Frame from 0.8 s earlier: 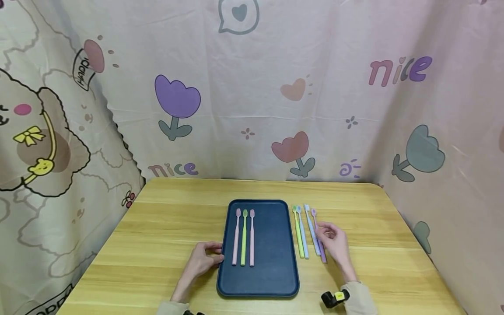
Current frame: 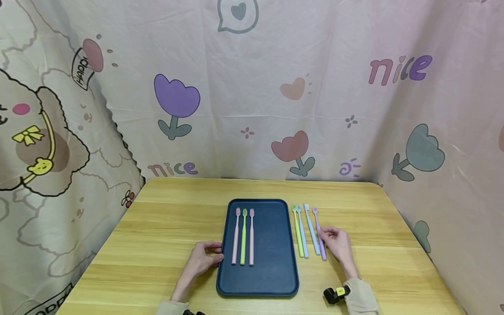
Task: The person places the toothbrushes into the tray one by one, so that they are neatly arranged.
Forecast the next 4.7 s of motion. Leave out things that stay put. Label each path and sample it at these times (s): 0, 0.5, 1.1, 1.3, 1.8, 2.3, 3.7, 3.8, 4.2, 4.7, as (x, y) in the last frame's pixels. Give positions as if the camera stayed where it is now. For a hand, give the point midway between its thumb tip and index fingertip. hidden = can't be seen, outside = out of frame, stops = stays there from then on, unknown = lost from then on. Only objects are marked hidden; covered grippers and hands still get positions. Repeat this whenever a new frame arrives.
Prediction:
purple toothbrush: (320, 234) (320, 234) (321, 232) (321, 230) (300, 234) (281, 235) (260, 238) stops
right hand: (316, 235) (316, 236) (317, 235) (316, 233) (295, 236) (274, 239) (254, 241) stops

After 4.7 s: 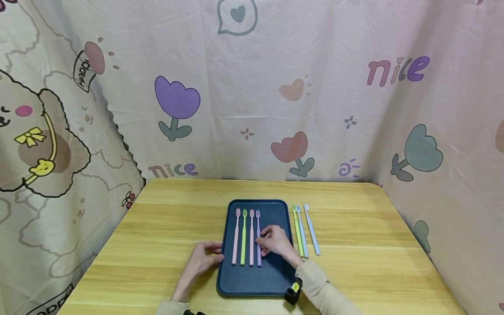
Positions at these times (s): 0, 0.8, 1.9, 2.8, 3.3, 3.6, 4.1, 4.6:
right hand: (253, 241) (253, 243) (253, 244) (253, 244) (262, 238) (292, 228) (311, 231) (309, 232)

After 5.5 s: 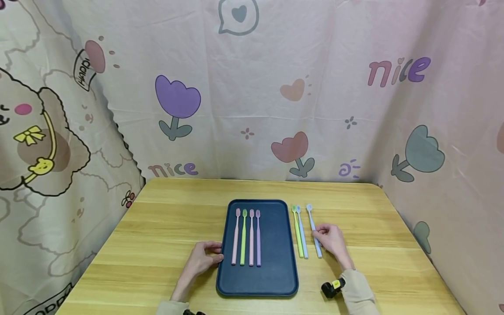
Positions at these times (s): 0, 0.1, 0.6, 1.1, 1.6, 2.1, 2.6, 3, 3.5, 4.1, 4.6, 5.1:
light blue toothbrush: (314, 231) (315, 231) (316, 232) (318, 232) (320, 232) (314, 231) (298, 231) (289, 233) (281, 234) (273, 235) (269, 235) (268, 236)
right hand: (311, 235) (311, 235) (311, 235) (312, 234) (314, 236) (306, 236) (291, 236) (282, 237) (273, 238) (267, 238) (263, 237) (261, 239)

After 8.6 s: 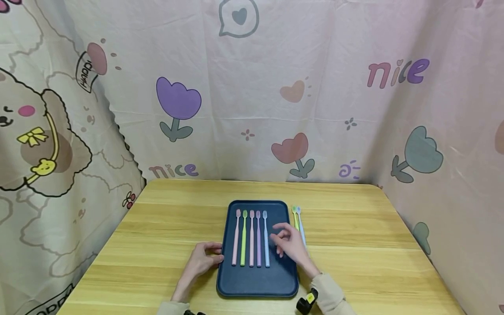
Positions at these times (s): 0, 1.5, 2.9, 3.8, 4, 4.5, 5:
right hand: (268, 234) (300, 234) (300, 235) (303, 238) (302, 237) stops

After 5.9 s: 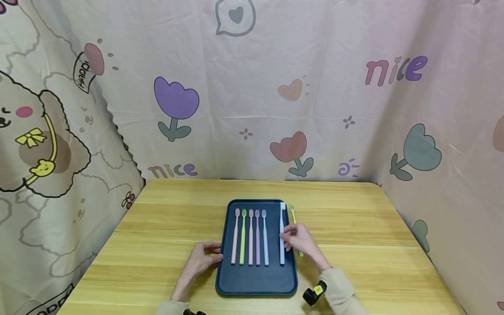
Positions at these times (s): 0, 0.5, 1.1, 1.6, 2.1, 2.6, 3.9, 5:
light blue toothbrush: (282, 234) (277, 234) (274, 235) stops
right hand: (276, 237) (272, 238) (269, 240) (268, 241) (268, 240) (269, 243) (268, 244) (294, 230)

